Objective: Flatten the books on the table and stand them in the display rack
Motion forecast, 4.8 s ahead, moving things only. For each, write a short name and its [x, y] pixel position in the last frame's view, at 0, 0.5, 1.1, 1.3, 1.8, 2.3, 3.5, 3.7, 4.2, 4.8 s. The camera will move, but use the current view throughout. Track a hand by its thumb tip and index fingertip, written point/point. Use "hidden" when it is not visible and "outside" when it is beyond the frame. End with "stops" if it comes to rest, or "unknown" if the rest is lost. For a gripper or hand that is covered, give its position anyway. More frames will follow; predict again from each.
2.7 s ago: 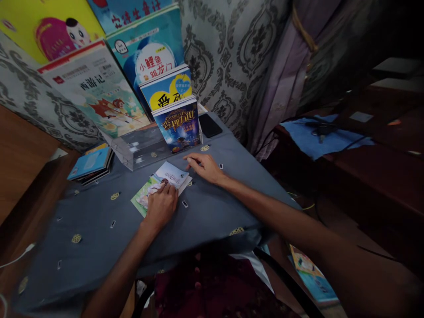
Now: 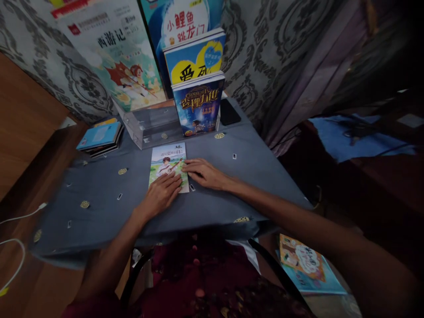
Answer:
left hand: [179, 188]/[184, 181] [181, 194]/[185, 183] [166, 207]/[171, 189] [180, 208]/[186, 190] [187, 184]/[192, 177] [190, 159]/[191, 152] [154, 152]/[158, 145] [153, 153]/[159, 148] [156, 158]/[165, 152] [157, 158]/[164, 153]
right hand: [188, 174]/[179, 171] [192, 197]/[182, 196] [192, 198]/[183, 197] [192, 197]/[183, 196] [193, 188]/[187, 188] [194, 190]/[188, 189] [180, 158]/[178, 147] [182, 157]/[178, 147] [160, 170]/[158, 152] [176, 161]/[176, 147]

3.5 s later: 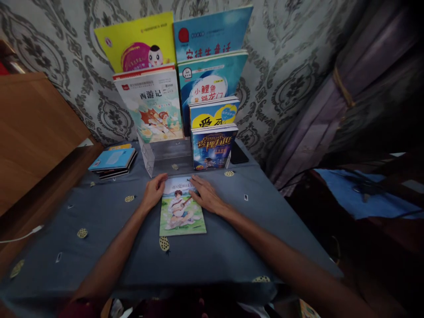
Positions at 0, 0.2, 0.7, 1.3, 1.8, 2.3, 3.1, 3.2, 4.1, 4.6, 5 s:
left hand: [164, 182]/[169, 175] [163, 183]/[170, 178] [165, 188]/[174, 183] [166, 188]/[174, 184] [177, 194]/[181, 182] [188, 205]/[193, 185] [205, 242]/[216, 214] [206, 251]/[220, 220] [165, 209]/[169, 195] [167, 199]/[163, 185] [172, 195]/[171, 185]
right hand: [190, 192]/[188, 180] [191, 190]/[188, 179] [168, 202]/[168, 182] [186, 194]/[186, 179] [193, 182]/[186, 176] [193, 179]/[187, 174] [191, 182]/[185, 176] [191, 182]/[185, 176] [176, 224]/[176, 201] [188, 221]/[190, 197] [193, 210]/[199, 183]

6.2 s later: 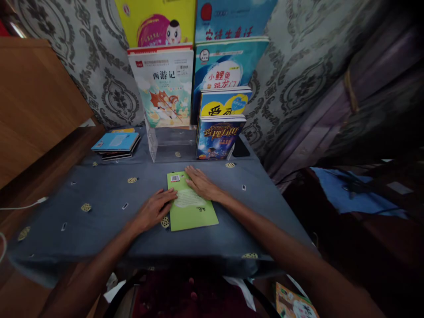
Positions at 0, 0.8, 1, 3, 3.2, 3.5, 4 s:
green paperback with guitar-playing boy on cover: [190, 200] [190, 200] [190, 200] [192, 222] [194, 212] [193, 187] [189, 177]
left hand: [171, 203]/[178, 197] [176, 206]/[181, 188] [190, 226]/[195, 202] [175, 247]/[191, 244] [172, 233]/[185, 210] [165, 183]/[176, 181] [167, 171]/[176, 171]
right hand: [184, 180]/[181, 169] [212, 236]/[197, 220] [214, 236]/[199, 219] unknown

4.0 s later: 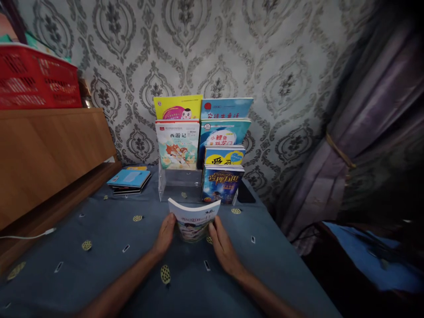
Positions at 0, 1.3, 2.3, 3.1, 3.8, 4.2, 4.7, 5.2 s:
green paperback with guitar-playing boy on cover: [193, 221] [186, 204] [177, 157] [176, 163] [176, 168] stops
light blue paperback with girl on cover: [129, 178] [129, 178] [129, 178] [129, 178] [129, 178] [129, 178] [131, 182] [129, 207]
left hand: [173, 212]/[181, 212] [172, 209]/[171, 207] [162, 162]/[161, 163] [163, 163]/[161, 161] [162, 169]/[160, 168] [146, 186]/[139, 175] [138, 194]/[138, 185] [131, 224]/[139, 218]
right hand: [210, 225]/[206, 211] [204, 207]/[200, 208] [191, 164]/[188, 164] [192, 167]/[191, 160] [192, 176]/[189, 170] [193, 194]/[187, 192] [190, 217]/[183, 219] [187, 220]/[179, 222]

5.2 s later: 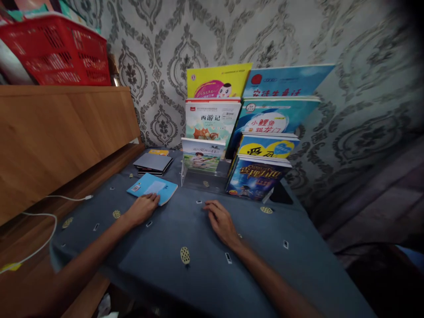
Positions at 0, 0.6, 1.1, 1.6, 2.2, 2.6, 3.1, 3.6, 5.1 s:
light blue paperback with girl on cover: [152, 188] [183, 231] [187, 230] [185, 229] [185, 229] [185, 229] [185, 229] [184, 229] [196, 242]
left hand: [154, 204]/[160, 200] [204, 268]/[205, 254] [165, 220]/[172, 213] [163, 214]/[169, 204] [158, 220]/[164, 209] [159, 220]/[165, 209] [155, 247]/[165, 233] [204, 280]/[213, 266] [188, 287]/[197, 268]
right hand: [210, 211]/[201, 211] [192, 232]/[184, 224] [190, 237]/[182, 227] [173, 236]/[164, 228] [182, 225]/[185, 209] [202, 231]/[203, 213] [202, 230]/[203, 213] [202, 230]/[203, 214] [184, 223]/[180, 205]

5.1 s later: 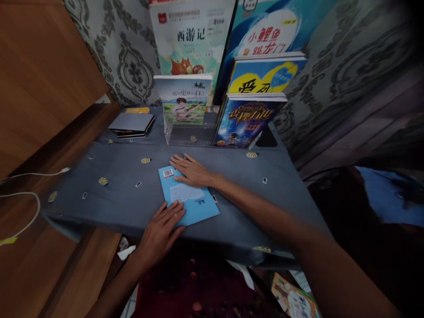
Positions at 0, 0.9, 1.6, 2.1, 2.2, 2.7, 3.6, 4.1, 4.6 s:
light blue paperback with girl on cover: [187, 192] [183, 193] [185, 193] [188, 192] [187, 192] [186, 199] [206, 183] stops
left hand: [181, 225]/[188, 211] [174, 184]/[177, 173] [196, 182]/[204, 175] [201, 225]/[210, 208] [198, 228]/[206, 209] [169, 232]/[194, 226] [191, 147]/[193, 144] [185, 169]/[189, 156] [185, 171]/[184, 151]
right hand: [173, 179]/[168, 164] [195, 210]/[188, 191] [205, 208]/[196, 194] [218, 225]/[207, 206] [218, 226]/[207, 208] [212, 241]/[203, 226] [219, 195]/[220, 194] [193, 180]/[187, 175] [193, 175]/[188, 164]

